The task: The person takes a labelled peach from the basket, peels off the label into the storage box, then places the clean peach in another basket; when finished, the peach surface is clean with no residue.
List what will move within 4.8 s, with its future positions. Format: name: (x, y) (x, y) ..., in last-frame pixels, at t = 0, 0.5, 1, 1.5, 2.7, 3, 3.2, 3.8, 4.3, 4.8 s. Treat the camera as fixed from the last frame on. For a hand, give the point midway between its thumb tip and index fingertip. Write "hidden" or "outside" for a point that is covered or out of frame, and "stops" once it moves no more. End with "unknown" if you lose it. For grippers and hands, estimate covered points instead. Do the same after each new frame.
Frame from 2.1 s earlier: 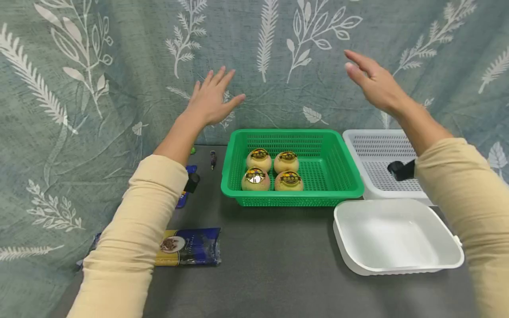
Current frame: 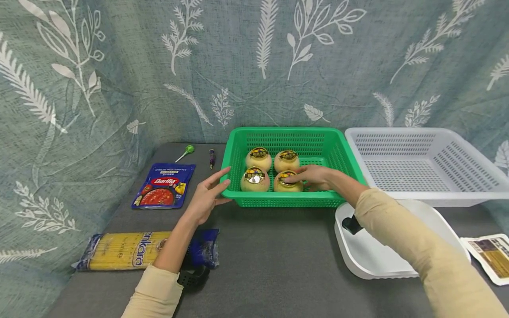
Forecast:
yellow-pink peach: (288, 183) (292, 182) (296, 165) (288, 225) (288, 246) stops
round gold and black label: (288, 178) (294, 177) (300, 158) (293, 221) (291, 242) stops
left hand: (220, 174) (220, 174) (220, 174) (220, 174) (228, 171) (262, 206) (270, 223) (277, 236) stops
right hand: (279, 175) (282, 172) (288, 156) (277, 213) (277, 232) (278, 232) (278, 232) (279, 229) (288, 222) (285, 231)

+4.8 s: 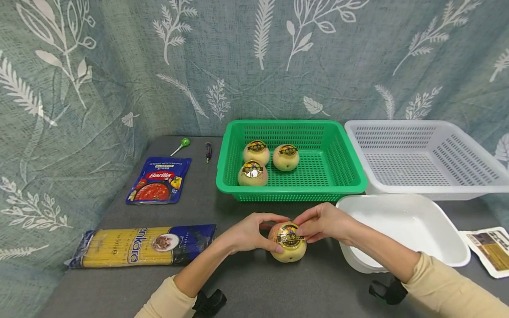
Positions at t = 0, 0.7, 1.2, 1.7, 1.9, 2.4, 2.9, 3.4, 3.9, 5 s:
round gold and black label: (290, 235) (343, 205) (352, 225) stops
left hand: (275, 232) (276, 232) (276, 232) (276, 232) (276, 232) (276, 232) (276, 232) (276, 232) (237, 179) (216, 169)
right hand: (283, 226) (335, 202) (342, 219) (341, 220) (340, 217) (335, 201) (291, 219) (276, 226) stops

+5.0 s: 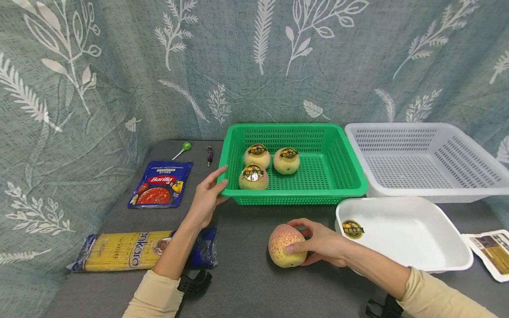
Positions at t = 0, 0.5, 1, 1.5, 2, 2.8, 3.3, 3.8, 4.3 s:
yellow-pink peach: (287, 246) (305, 219) (370, 154) (383, 155) (377, 158) (371, 158) stops
right hand: (276, 232) (295, 207) (359, 145) (371, 146) (360, 151) (368, 148) (380, 139) (328, 148) (275, 161)

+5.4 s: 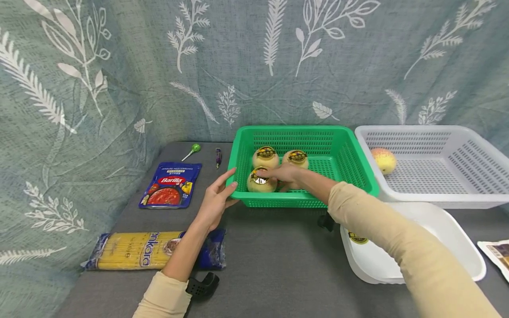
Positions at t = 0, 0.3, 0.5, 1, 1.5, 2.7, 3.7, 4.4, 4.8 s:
yellow-pink peach: (262, 181) (262, 181) (265, 177) (272, 175) (285, 239) (301, 247) stops
round gold and black label: (260, 176) (260, 178) (264, 171) (278, 171) (289, 236) (305, 244) (306, 245) (303, 241) (302, 238)
right hand: (251, 174) (251, 175) (255, 167) (267, 165) (278, 225) (295, 233) (295, 232) (297, 226) (302, 223)

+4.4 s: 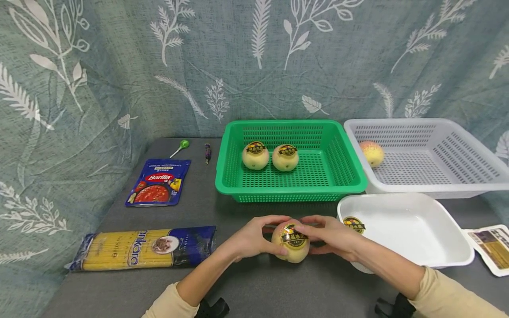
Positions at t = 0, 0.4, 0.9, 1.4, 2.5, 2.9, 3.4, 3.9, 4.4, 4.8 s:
round gold and black label: (293, 236) (293, 233) (291, 232) (326, 208) (364, 247) stops
right hand: (288, 221) (292, 218) (285, 222) (320, 203) (355, 241) (356, 242) (344, 206) (288, 216) (279, 224) (278, 224)

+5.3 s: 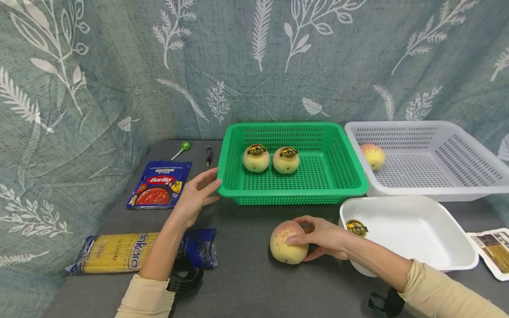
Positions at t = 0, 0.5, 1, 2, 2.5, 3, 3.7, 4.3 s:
yellow-pink peach: (289, 242) (291, 241) (370, 161) (387, 176) (378, 176) (379, 178) (379, 180) hidden
right hand: (279, 227) (282, 225) (362, 154) (373, 168) (366, 170) (366, 170) (376, 111) (296, 107)

